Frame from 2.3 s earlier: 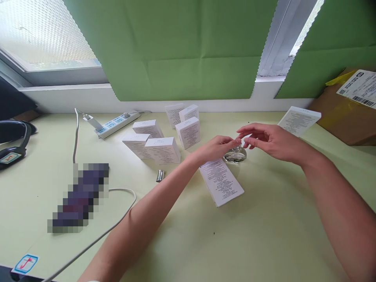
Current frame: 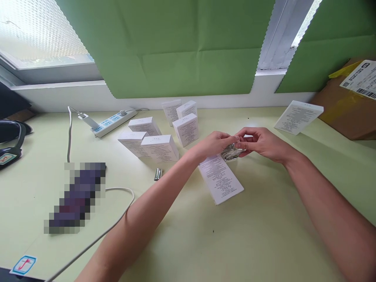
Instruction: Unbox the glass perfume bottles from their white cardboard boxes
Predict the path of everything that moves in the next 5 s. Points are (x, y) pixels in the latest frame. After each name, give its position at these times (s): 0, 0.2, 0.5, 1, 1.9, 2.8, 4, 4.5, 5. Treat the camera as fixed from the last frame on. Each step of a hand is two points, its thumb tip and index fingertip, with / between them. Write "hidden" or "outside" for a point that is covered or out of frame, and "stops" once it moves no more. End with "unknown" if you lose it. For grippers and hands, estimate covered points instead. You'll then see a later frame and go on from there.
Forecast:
round glass perfume bottle: (231, 151) (232, 152) (232, 152) (232, 152) hidden (232, 150) (227, 143) stops
silver perfume cap: (158, 174) (158, 174) (158, 174) (158, 174) (158, 174) (229, 112) (230, 126) (226, 119) (222, 118)
left hand: (243, 137)/(237, 150) (243, 138)/(238, 150) (242, 139)/(237, 150) (243, 139)/(237, 151) (168, 171)/(166, 163) (225, 116)/(222, 114) (233, 126)/(241, 125) (228, 123)/(235, 115) (225, 120)/(223, 112)

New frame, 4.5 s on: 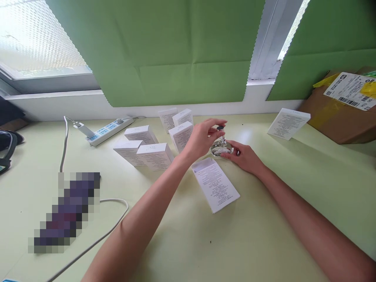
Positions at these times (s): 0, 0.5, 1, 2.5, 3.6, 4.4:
round glass perfume bottle: (222, 148) (221, 149) (221, 148) (221, 150) (236, 117) (227, 134)
silver perfume cap: (220, 128) (216, 126) (220, 131) (223, 140) (260, 100) (230, 122)
white cardboard perfume box: (216, 186) (216, 186) (216, 186) (216, 186) (227, 152) (224, 150)
left hand: (222, 131)/(228, 123) (219, 128)/(217, 120) (223, 134)/(223, 128) (218, 133)/(211, 138) (222, 147)/(230, 145) (224, 140)/(227, 130)
right hand: (222, 155)/(222, 143) (222, 155)/(222, 142) (222, 155)/(222, 143) (224, 153)/(223, 142) (246, 121)/(244, 115) (233, 136)/(227, 127)

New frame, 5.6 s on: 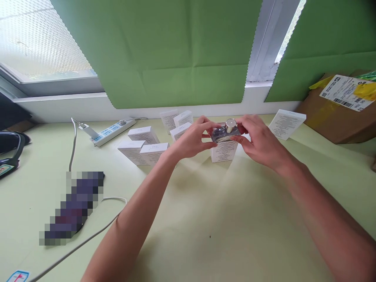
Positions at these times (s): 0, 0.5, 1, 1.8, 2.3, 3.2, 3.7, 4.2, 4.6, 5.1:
silver perfume cap: (230, 125) (230, 126) (227, 125) (224, 127) (221, 127) (223, 126) (222, 128) (222, 134) stops
left hand: (216, 144)/(226, 129) (218, 144)/(227, 130) (221, 139)/(225, 130) (220, 139)/(222, 134) (224, 132)/(219, 135) (224, 133)/(221, 134) (225, 135)/(225, 133) (221, 125)/(224, 130) (224, 127)/(228, 133) (224, 127)/(227, 133)

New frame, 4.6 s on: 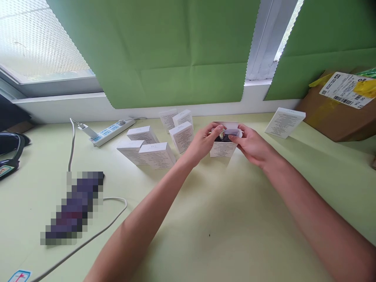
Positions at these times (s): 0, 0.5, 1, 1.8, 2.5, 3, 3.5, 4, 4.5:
left hand: (223, 125)/(227, 131) (223, 126)/(227, 131) (223, 129)/(226, 131) (216, 132)/(221, 129) (218, 132)/(218, 132) (220, 132)/(221, 134) (219, 136)/(218, 129) (221, 139)/(223, 137) (219, 143)/(223, 140)
right hand: (226, 134)/(225, 128) (225, 133)/(225, 128) (227, 137)/(225, 129) (237, 127)/(227, 129) (234, 132)/(224, 132) (233, 130)/(225, 132) (230, 136)/(226, 127) (229, 139)/(224, 136) (231, 140)/(225, 139)

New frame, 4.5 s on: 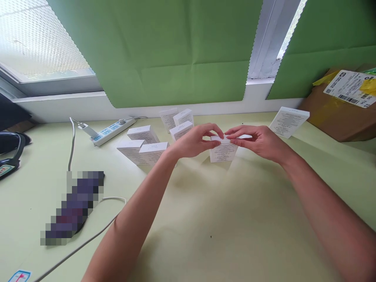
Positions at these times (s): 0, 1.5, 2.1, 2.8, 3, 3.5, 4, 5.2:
white cardboard perfume box: (224, 151) (224, 149) (224, 150) (221, 142) (214, 139) (205, 140) stops
white cardboard perfume box: (289, 122) (289, 122) (289, 122) (289, 122) (289, 122) (288, 121) (260, 132) (237, 136)
left hand: (221, 143)/(225, 140) (228, 140)/(230, 136) (225, 143)/(227, 130) (219, 139)/(221, 128) (212, 136)/(215, 126) (176, 117)/(168, 94) (99, 149)/(115, 142) (115, 147)/(134, 141)
right hand: (234, 140)/(227, 139) (229, 137)/(224, 133) (305, 98)/(303, 96) (293, 127)/(316, 116) (298, 119)/(322, 110) (285, 128)/(299, 115) (259, 134)/(263, 129) (237, 146)/(243, 138)

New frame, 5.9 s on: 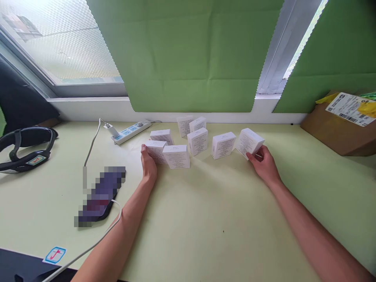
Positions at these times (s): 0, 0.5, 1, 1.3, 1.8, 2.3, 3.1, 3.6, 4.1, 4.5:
white cardboard perfume box: (249, 143) (249, 143) (253, 144) (261, 161) (257, 173) (253, 177) (255, 181) (258, 179) (256, 180) (265, 182)
left hand: (142, 145)/(155, 141) (142, 145)/(154, 141) (139, 145)/(143, 138) (229, 157)/(234, 148) (244, 164)/(247, 161) (239, 174)/(245, 158) (242, 192)/(248, 165) (233, 179)/(247, 173) (241, 169)/(231, 172) (246, 172)/(241, 179)
right hand: (246, 153)/(252, 145) (246, 153)/(252, 145) (254, 150)/(258, 143) (266, 156)/(259, 157) (261, 164)/(251, 158) (258, 167)/(247, 162) (258, 170)/(245, 165) (262, 167)/(249, 163) (260, 168)/(249, 162) (266, 172)/(256, 172)

